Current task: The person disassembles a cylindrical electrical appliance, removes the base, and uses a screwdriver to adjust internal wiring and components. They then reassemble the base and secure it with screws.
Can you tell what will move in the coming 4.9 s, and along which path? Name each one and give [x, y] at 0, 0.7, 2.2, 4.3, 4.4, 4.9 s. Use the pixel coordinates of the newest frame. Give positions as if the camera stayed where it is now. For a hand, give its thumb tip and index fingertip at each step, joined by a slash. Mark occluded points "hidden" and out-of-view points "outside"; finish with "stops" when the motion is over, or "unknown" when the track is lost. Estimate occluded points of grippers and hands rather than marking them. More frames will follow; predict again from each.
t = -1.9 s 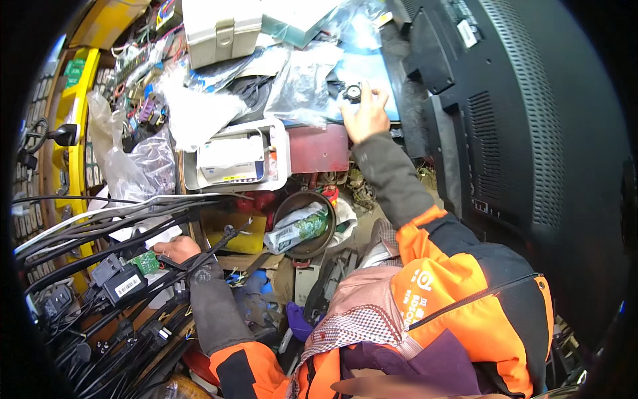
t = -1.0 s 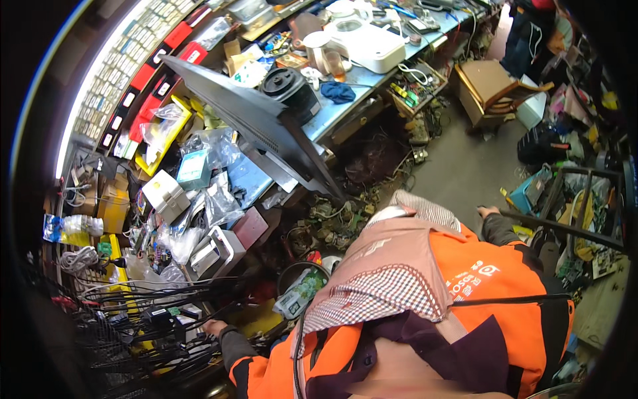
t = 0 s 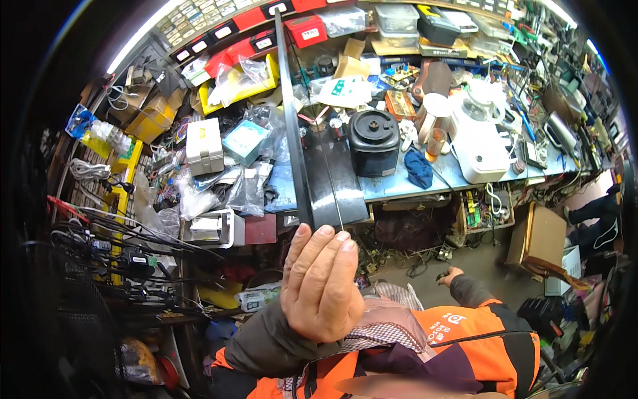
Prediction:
round black kettle connector: [442, 276] hidden hidden [544, 150] stops
left hand: [331, 259]/[348, 244] [280, 209]/[292, 187] [442, 238]/[448, 219] [538, 144]/[542, 134] [540, 110]/[545, 101] [526, 73]/[529, 61]
right hand: [438, 283]/[447, 275] [414, 374]/[420, 377] [472, 369]/[477, 366] [537, 153]/[542, 151] [538, 156]/[543, 154] [541, 158]/[546, 157]

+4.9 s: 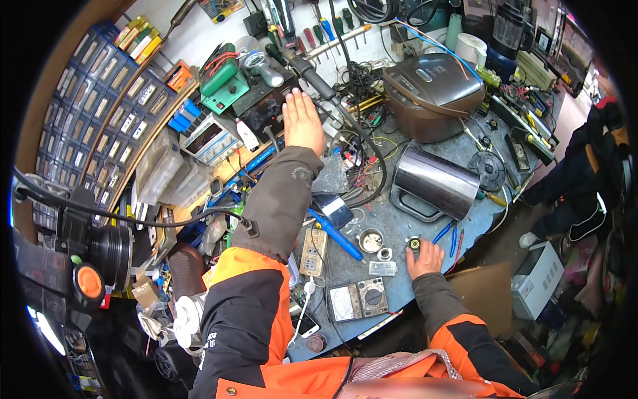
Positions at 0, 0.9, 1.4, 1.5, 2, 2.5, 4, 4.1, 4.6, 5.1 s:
wooden chair: [485, 297] [485, 297] [485, 297] [485, 297] [469, 318] [480, 319] hidden hidden hidden hidden
left hand: [311, 122]/[304, 92] [401, 319]/[402, 311] [399, 279]/[394, 271] [406, 284]/[398, 274] [413, 290]/[402, 278] [414, 293]/[404, 282] [420, 299]/[415, 294] [414, 310]/[409, 306] [389, 304]/[387, 302] [397, 294]/[395, 293]
right hand: [408, 250]/[420, 239] [412, 256]/[421, 231] [413, 260]/[428, 245] [417, 291]/[429, 279] [426, 379]/[434, 381] [465, 378]/[472, 376] [466, 213]/[474, 214] [466, 213]/[474, 215] [466, 210]/[472, 211] [462, 212]/[466, 212]

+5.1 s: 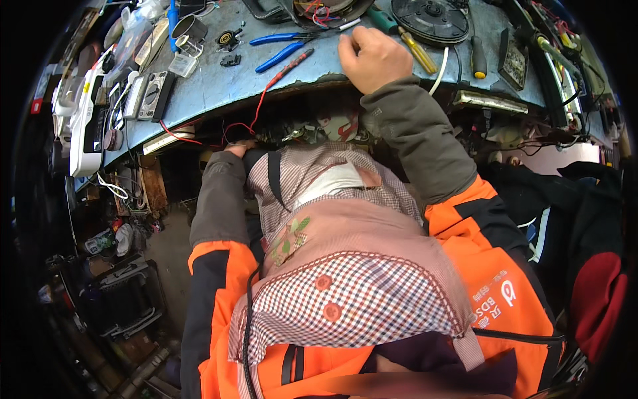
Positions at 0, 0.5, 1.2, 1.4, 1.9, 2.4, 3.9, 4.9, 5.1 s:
round black kettle connector: [226, 39] [226, 39] [226, 39] [226, 39] [226, 39] [226, 39] [222, 42] [324, 20] outside
left hand: [254, 148]/[256, 148] [259, 135]/[260, 133] [226, 236]/[228, 241] [229, 226]/[237, 228] [218, 200]/[240, 191] [299, 135]/[280, 149] [211, 45]/[211, 42] [288, 63]/[286, 51] [253, 37]/[253, 27]
right hand: [343, 39]/[354, 47] [347, 36]/[362, 44] [357, 39]/[370, 52] [351, 40]/[367, 54] [344, 51]/[360, 62] [343, 63]/[361, 70] [282, 59]/[297, 60] [319, 41]/[337, 15] [345, 9]/outside

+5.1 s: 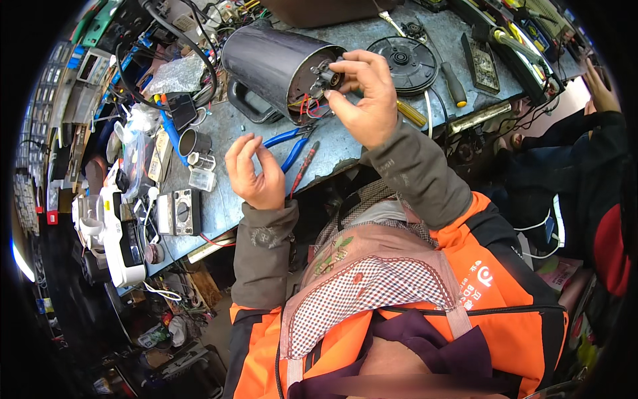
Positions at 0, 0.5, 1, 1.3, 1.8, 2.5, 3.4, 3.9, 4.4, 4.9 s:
round black kettle connector: [328, 77] [322, 88] [322, 89] [318, 89] [318, 85] stops
right hand: [330, 96]/[332, 70] [327, 100]/[319, 82] [325, 100]/[319, 85] [324, 102]/[318, 86] [325, 102]/[317, 88] [323, 101]/[318, 86] [322, 102]/[318, 84] [321, 102]/[318, 84] [322, 100]/[327, 79] [318, 100]/[328, 77]

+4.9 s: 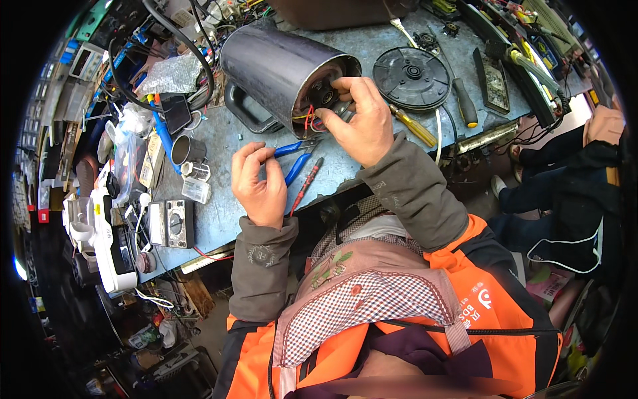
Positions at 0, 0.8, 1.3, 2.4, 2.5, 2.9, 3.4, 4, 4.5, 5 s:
yellow-handled screwdriver: [411, 124] [396, 114] [405, 119] [365, 197] [360, 199] [359, 200] [357, 205] [360, 201] [357, 195] [358, 203]
right hand: [323, 111]/[336, 87] [394, 129]/[399, 120] [411, 129]/[418, 127] [379, 206]/[375, 200] [376, 208]/[372, 202] [374, 209]/[371, 202] [374, 212]/[367, 205] [376, 209]/[373, 195] [372, 207]/[370, 191] [370, 213]/[369, 199]

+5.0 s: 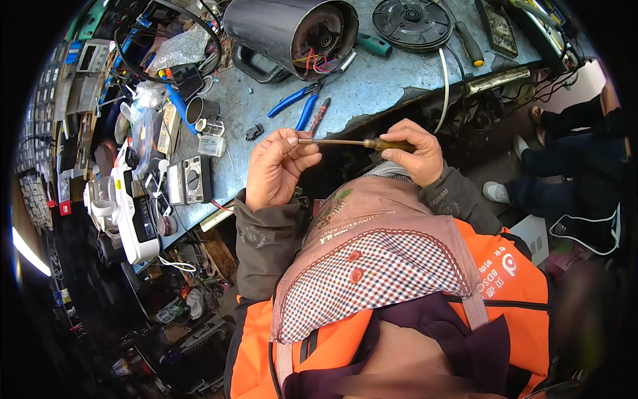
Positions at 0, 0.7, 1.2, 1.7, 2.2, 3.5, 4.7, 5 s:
yellow-handled screwdriver: [370, 144] [368, 148] [407, 70] [392, 57] [388, 57] [383, 61] [380, 60] [378, 63]
left hand: [288, 138]/[294, 139] [290, 143]/[299, 138] [279, 103]/[250, 85] [291, 96]/[262, 71] [314, 88]/[256, 58] [317, 79]/[258, 51] stops
right hand: [384, 155]/[381, 140] [384, 158]/[377, 144] [433, 90]/[433, 83] [415, 70]/[417, 66] [406, 79]/[410, 68] [414, 72]/[418, 50] [411, 80]/[413, 62] [406, 84]/[407, 65]

